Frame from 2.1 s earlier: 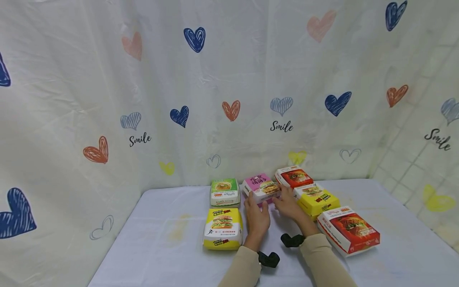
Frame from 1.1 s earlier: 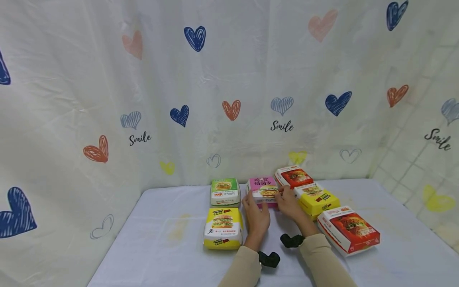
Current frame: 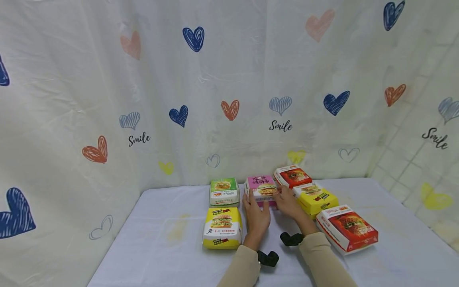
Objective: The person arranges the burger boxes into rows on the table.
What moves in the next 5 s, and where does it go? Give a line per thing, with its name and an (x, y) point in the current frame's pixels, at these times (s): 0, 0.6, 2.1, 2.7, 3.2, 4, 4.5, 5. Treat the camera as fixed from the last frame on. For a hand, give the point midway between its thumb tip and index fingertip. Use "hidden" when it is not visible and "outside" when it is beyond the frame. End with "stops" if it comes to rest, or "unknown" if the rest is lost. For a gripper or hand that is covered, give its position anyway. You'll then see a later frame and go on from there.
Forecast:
red and white burger box: (347, 229) (347, 229) (344, 237) (323, 243) (296, 235) (281, 227) (279, 226) (278, 226)
left hand: (264, 194) (269, 186) (340, 233) (320, 242) (294, 233) (280, 226) (278, 226) (276, 226)
right hand: (282, 192) (299, 169) (350, 222) (328, 227) (308, 224) (294, 216) stops

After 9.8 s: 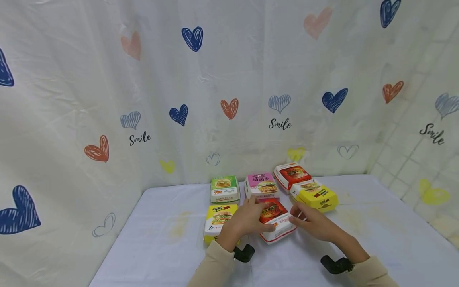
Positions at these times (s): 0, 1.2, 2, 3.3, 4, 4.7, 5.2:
yellow and white burger box: (314, 196) (314, 196) (314, 196) (314, 197) (318, 203) (327, 216) (327, 217)
left hand: (280, 218) (277, 222) (276, 221) (328, 206) (329, 214) stops
right hand: (295, 218) (289, 216) (292, 215) (337, 193) (339, 198) (345, 201) (345, 203)

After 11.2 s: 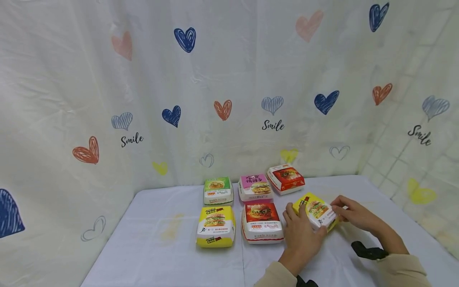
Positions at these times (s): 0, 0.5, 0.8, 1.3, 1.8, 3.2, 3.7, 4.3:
left hand: (322, 216) (320, 216) (319, 215) (318, 213) (318, 213) (318, 201) (293, 182) (292, 177)
right hand: (338, 209) (339, 212) (337, 212) (332, 206) (329, 206) (336, 202) (329, 188) (305, 180)

